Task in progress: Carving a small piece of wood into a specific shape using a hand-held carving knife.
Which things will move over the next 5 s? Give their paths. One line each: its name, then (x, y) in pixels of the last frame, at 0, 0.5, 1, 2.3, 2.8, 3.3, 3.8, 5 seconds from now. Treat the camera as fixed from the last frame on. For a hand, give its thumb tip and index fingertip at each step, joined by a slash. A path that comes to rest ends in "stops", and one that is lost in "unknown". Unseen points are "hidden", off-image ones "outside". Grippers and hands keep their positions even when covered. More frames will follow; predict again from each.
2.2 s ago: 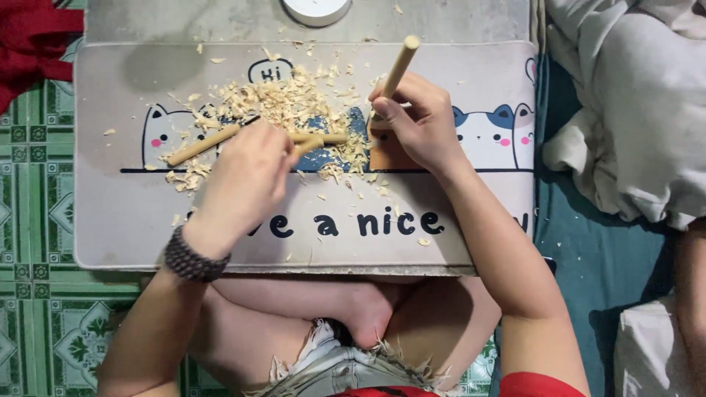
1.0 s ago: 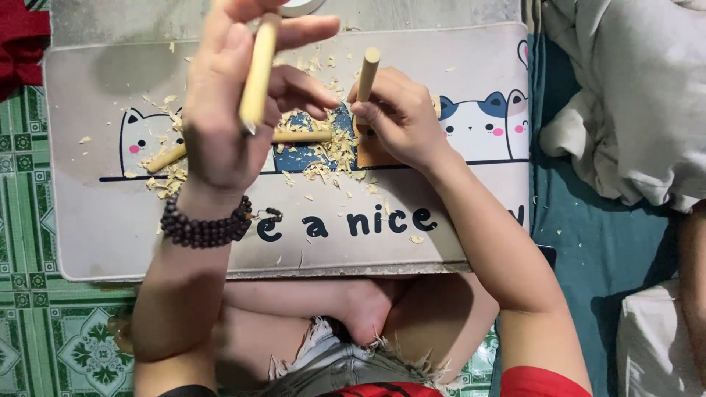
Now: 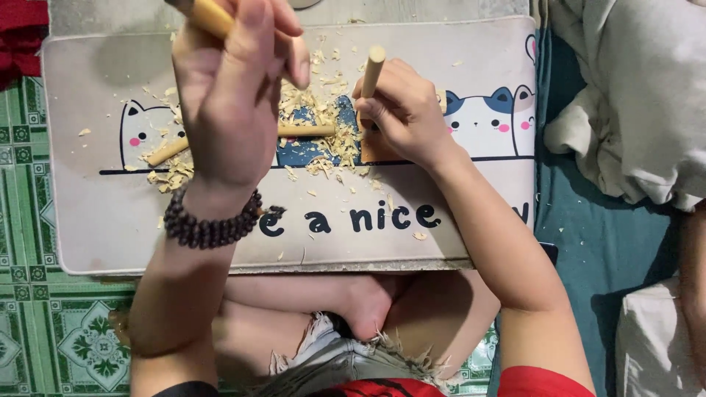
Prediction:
small pale wood block: hidden hidden hidden hidden hidden hidden (418, 115) (379, 114)
wooden-handled carving knife: (371, 77) (369, 79) (379, 81) (368, 90) (373, 84) (378, 78) (327, 155) (332, 96)
wooden-handled carving knife: (212, 15) (216, 13) (220, 11) hidden hidden hidden (222, 115) (223, 156)
left hand: (252, 10)/(287, 26) outside/(330, 51) outside/(271, 71) unknown
right hand: (352, 102)/(356, 100) (350, 103)/(350, 97) (355, 103)/(357, 97) (351, 108)/(363, 108) (351, 103)/(356, 102) (356, 100)/(356, 100) (332, 133)/(319, 122) (367, 113)/(360, 86)

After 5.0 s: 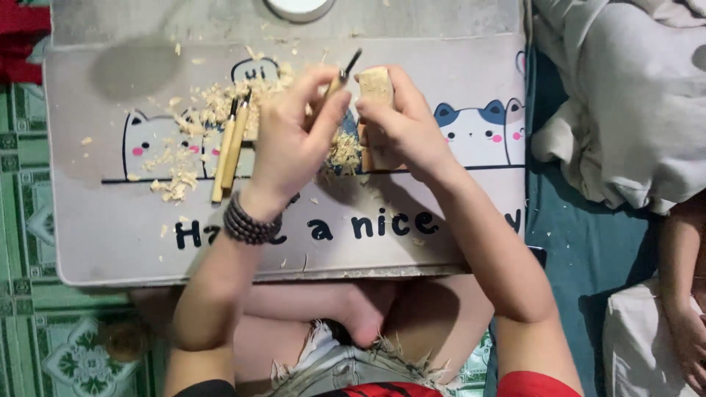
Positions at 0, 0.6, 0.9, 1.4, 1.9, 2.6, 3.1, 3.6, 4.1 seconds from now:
small pale wood block: (377, 110) (385, 113) (378, 116) (388, 101) (380, 97) (389, 105) (391, 102) stops
wooden-handled carving knife: (333, 93) (314, 124) (336, 111) (367, 119) (359, 123) (356, 136) (358, 139) (361, 139) (366, 129)
left hand: (341, 94)/(346, 81) (316, 129)/(313, 116) (338, 123)/(341, 101) (368, 131)/(375, 98) (364, 129)/(371, 99) (364, 140)/(372, 111) (367, 142)/(375, 114) (368, 143)/(377, 108) (371, 141)/(366, 110)
right hand: (365, 110)/(358, 84) (378, 97)/(375, 69) (369, 107)/(367, 66) (391, 117)/(385, 48) (374, 103)/(389, 46) (372, 115)/(396, 50) (376, 115)/(400, 49) (377, 119)/(409, 51) (376, 117)/(406, 47)

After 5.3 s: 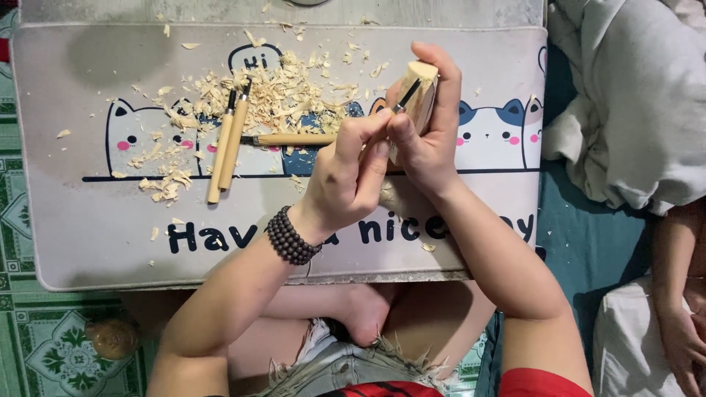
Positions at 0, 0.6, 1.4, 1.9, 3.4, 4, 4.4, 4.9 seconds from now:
right hand: (391, 118)/(418, 48) (390, 122)/(426, 40) (387, 115)/(412, 49) (397, 118)/(428, 43) (397, 113)/(427, 53) (396, 119)/(435, 48) (394, 112)/(423, 61) (393, 116)/(424, 56)

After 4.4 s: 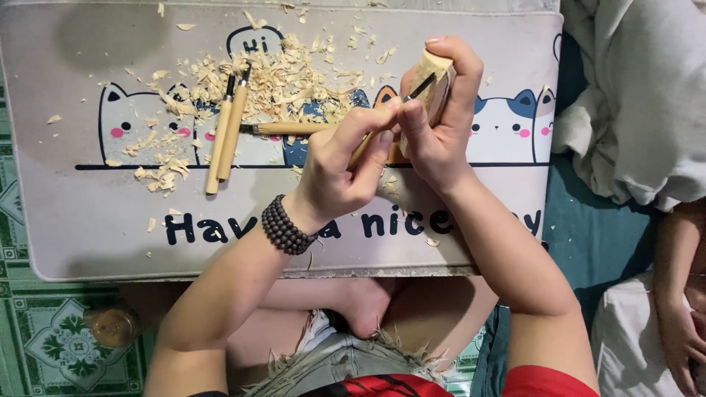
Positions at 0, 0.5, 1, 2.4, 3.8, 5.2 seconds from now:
small pale wood block: (428, 94) (427, 91) (428, 91) (420, 95) (416, 94) (410, 86)
wooden-handled carving knife: (384, 124) (386, 120) (382, 125) (384, 119) (232, 122) (231, 140)
left hand: (387, 134)/(391, 116) (383, 135)/(389, 108) (381, 138)/(390, 115) (380, 134)/(389, 106) (220, 121)/(203, 125) unknown
right hand: (402, 102)/(435, 46) (401, 105)/(436, 41) (393, 111)/(439, 35) (398, 103)/(425, 40) (426, 58)/(410, 29) (414, 52)/(401, 25)

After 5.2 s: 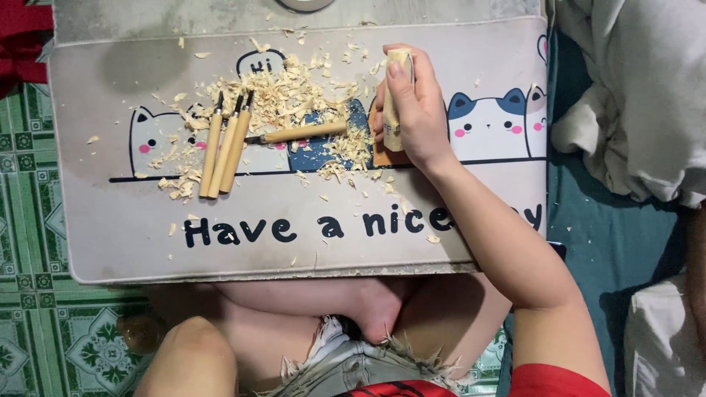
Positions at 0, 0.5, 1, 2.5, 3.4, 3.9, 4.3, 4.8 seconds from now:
small pale wood block: (396, 99) (396, 99) (397, 101) (404, 91) (419, 86) (423, 83) (419, 90) (415, 92)
wooden-handled carving knife: (226, 148) (226, 148) (226, 148) (263, 98) (392, 125) (387, 124) (386, 124) (384, 119)
right hand: (395, 69)/(384, 48) (395, 70)/(385, 48) (395, 69)/(385, 47) (390, 90)/(399, 35) (400, 109)/(412, 32) (395, 105)/(438, 22) (395, 103)/(421, 46) (392, 98)/(416, 47)

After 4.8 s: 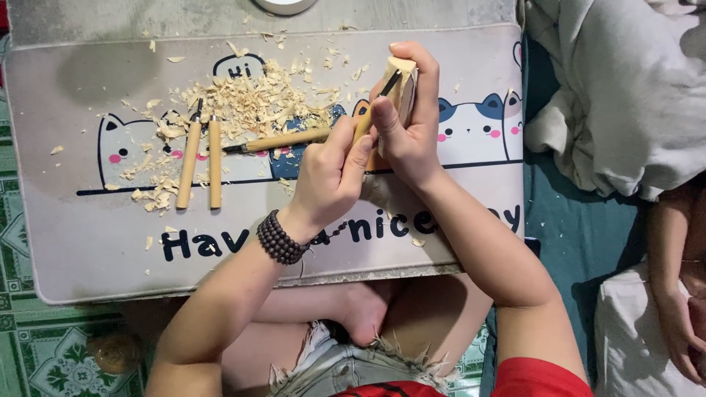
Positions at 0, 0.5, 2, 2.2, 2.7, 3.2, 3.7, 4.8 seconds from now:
wooden-handled carving knife: (365, 121) (364, 125) (363, 133) (361, 133) (356, 132) stops
left hand: (366, 142)/(373, 131) (363, 145)/(374, 138) (364, 144)/(374, 103) (362, 141)/(371, 103) (361, 141)/(366, 102) (360, 143)/(366, 101) stops
right hand: (374, 101)/(397, 47) (373, 107)/(402, 41) (365, 123)/(401, 38) (366, 123)/(398, 42) (368, 119)/(387, 59) (364, 119)/(387, 51) (365, 114)/(385, 59) (362, 115)/(383, 63)

